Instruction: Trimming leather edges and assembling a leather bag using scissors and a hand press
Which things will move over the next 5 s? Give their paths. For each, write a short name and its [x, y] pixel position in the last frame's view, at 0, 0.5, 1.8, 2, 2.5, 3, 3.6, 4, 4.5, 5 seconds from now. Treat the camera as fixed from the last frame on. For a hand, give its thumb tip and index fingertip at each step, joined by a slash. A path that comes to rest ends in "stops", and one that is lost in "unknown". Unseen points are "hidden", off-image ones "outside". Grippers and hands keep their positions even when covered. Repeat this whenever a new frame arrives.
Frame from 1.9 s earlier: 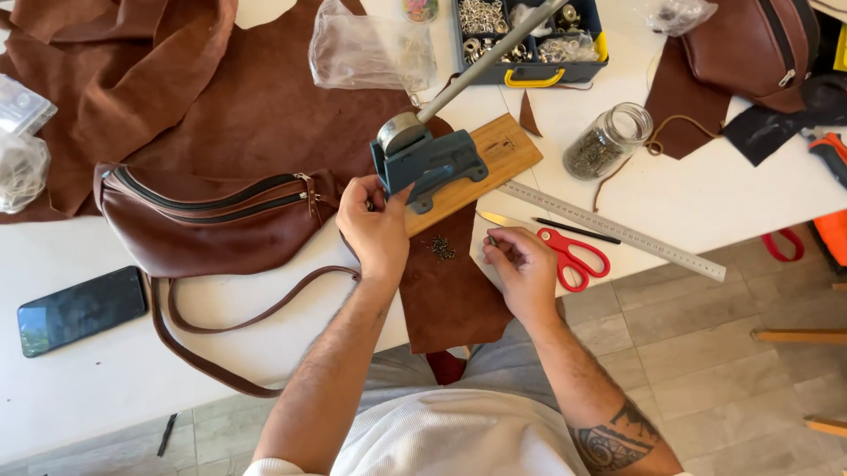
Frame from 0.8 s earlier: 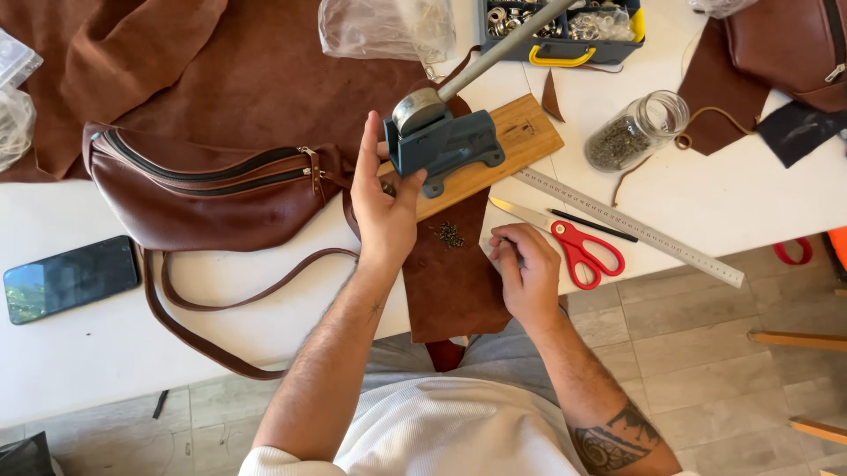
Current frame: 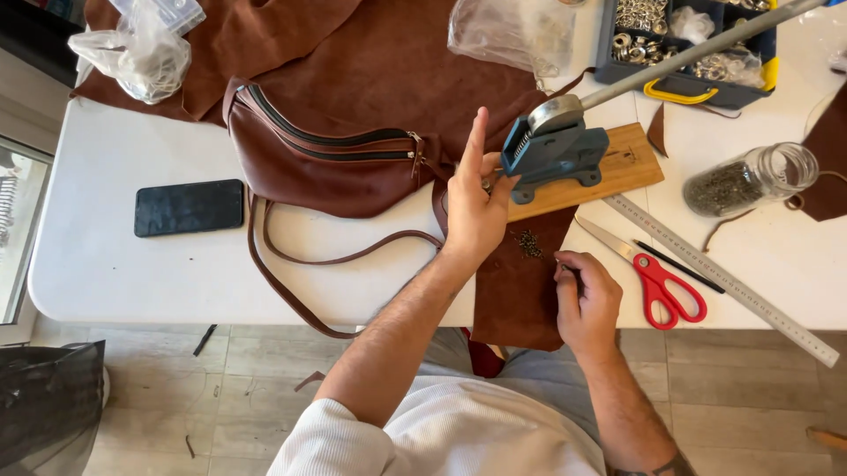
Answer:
cylindrical metal press die: [487, 184] [486, 181] [494, 179] [494, 181] hidden hidden hidden [453, 203] [463, 296] hidden
small metal rivet-setting die: [560, 268] [567, 267] [568, 263] [567, 263] [563, 263] [562, 266] [559, 267] [560, 265] [522, 184] [507, 182]
left hand: [516, 172]/[479, 110] [514, 177]/[472, 106] [527, 172]/[494, 103] [520, 170]/[486, 109] [523, 172]/[487, 115] [531, 170]/[491, 106] [525, 172]/[482, 115] [472, 191]/[452, 152] [469, 269]/[485, 273] [494, 193]/[496, 174]
right hand: [569, 267]/[556, 253] [573, 268]/[560, 253] [563, 262]/[566, 252] [561, 264]/[565, 254] [558, 264]/[561, 256] [554, 266]/[559, 257] [552, 267]/[557, 257] [552, 265]/[555, 256] [516, 185]/[529, 178] [516, 175]/[548, 191]

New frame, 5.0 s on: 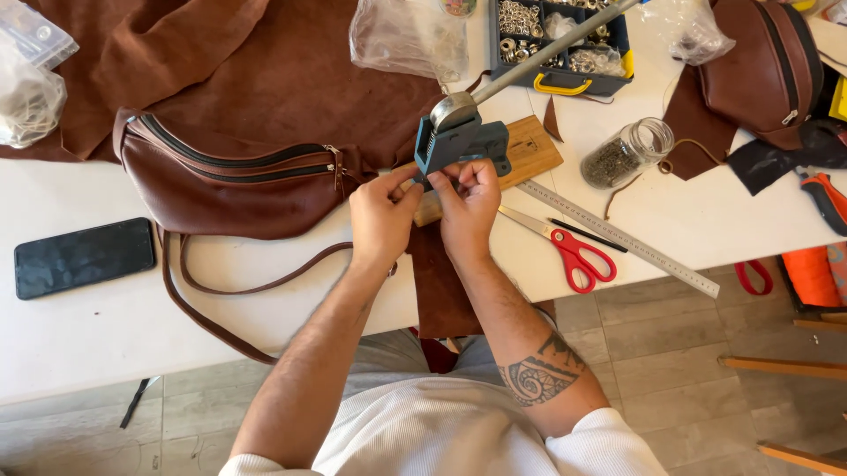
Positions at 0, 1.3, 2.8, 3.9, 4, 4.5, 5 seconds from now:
left hand: [416, 190]/[415, 171] [421, 182]/[421, 172] [413, 194]/[418, 176] [380, 219]/[406, 217] [384, 226]/[409, 226] [385, 235]/[407, 229] [390, 241]/[415, 241]

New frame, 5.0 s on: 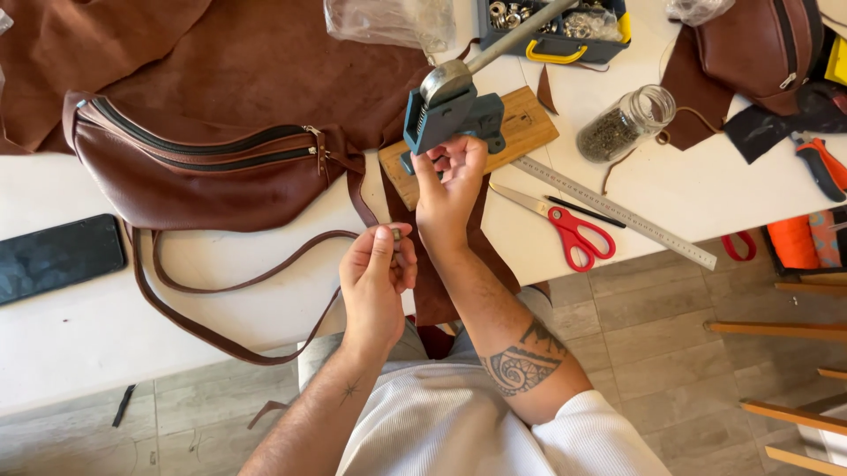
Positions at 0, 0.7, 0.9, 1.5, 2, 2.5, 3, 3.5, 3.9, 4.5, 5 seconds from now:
cylindrical metal press die: [396, 234] [406, 239] [408, 241] [398, 239] hidden hidden hidden hidden [568, 150] stops
left hand: [382, 228]/[409, 227] [392, 232]/[416, 231] [397, 232]/[421, 233] [390, 234]/[409, 226] [496, 273]/[508, 261] [440, 311]/[445, 304] [433, 319]/[441, 314] [415, 301]/[416, 292] [353, 169]/[355, 162] [344, 154]/[343, 161] [316, 149]/[329, 159]
right hand: [419, 150]/[451, 149] [427, 150]/[451, 149] [411, 151]/[449, 150] [449, 159]/[470, 173] [491, 237]/[477, 236] [566, 161]/[552, 154] [563, 154]/[557, 143] [546, 161]/[556, 155] [531, 219]/[536, 221] [532, 235]/[534, 236] [527, 254]/[529, 254]

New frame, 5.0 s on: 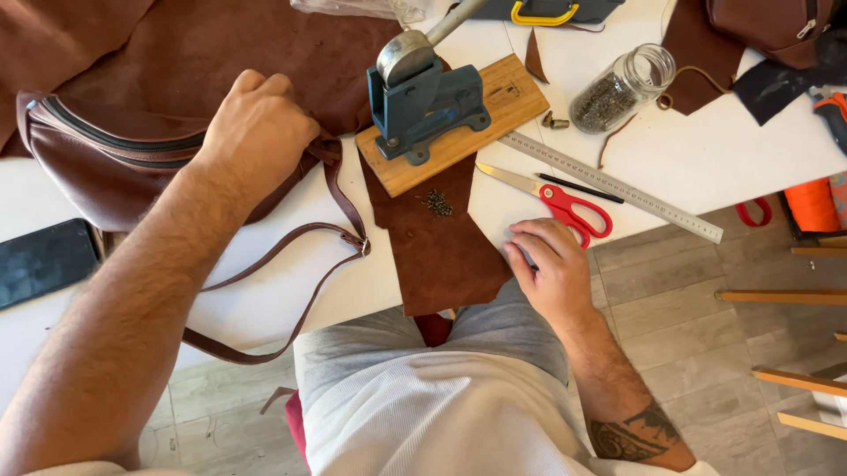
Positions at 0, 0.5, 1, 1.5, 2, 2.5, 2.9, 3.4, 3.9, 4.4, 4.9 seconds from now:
brown leather zip bag with strap: [159, 165] [155, 175] [169, 179] [190, 165] [194, 161] [203, 160] stops
left hand: [283, 139]/[298, 149] [288, 168]/[296, 179] [310, 182]/[316, 174] [333, 159]/[340, 147] [347, 163]/[348, 158] [350, 164]/[351, 156] [346, 159]/[349, 152] [347, 158]/[348, 153] [347, 159]/[343, 157] [348, 159]/[342, 157] [351, 158]/[350, 152]
right hand: [510, 240]/[512, 241] [507, 255]/[509, 257] [421, 239]/[420, 232] [372, 163]/[368, 152] [381, 157]/[376, 151] [377, 167]/[378, 143] [380, 160]/[380, 141] [379, 160]/[377, 144] [379, 160]/[378, 147] [381, 156]/[379, 147] [387, 155]/[381, 149]

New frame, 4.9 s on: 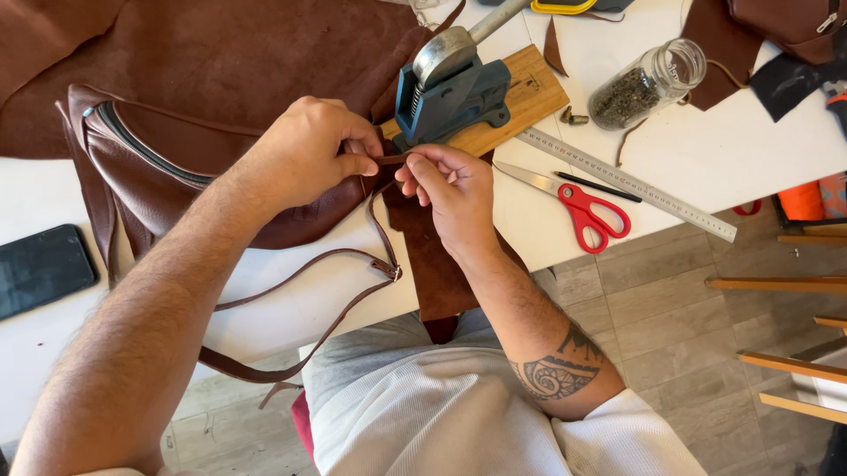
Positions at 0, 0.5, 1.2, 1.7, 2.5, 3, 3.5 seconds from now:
left hand: [372, 163]/[372, 157] [399, 149]/[395, 150] [401, 144]/[396, 139] [402, 146]/[393, 156] [395, 135]/[386, 142] [390, 136]/[389, 148] [389, 134]/[378, 149]
right hand: [410, 160]/[404, 154] [419, 154]/[412, 154] [424, 145]/[415, 147] [430, 144]/[417, 150] [425, 138]/[420, 149] [430, 139]/[426, 132] [422, 138]/[420, 143]

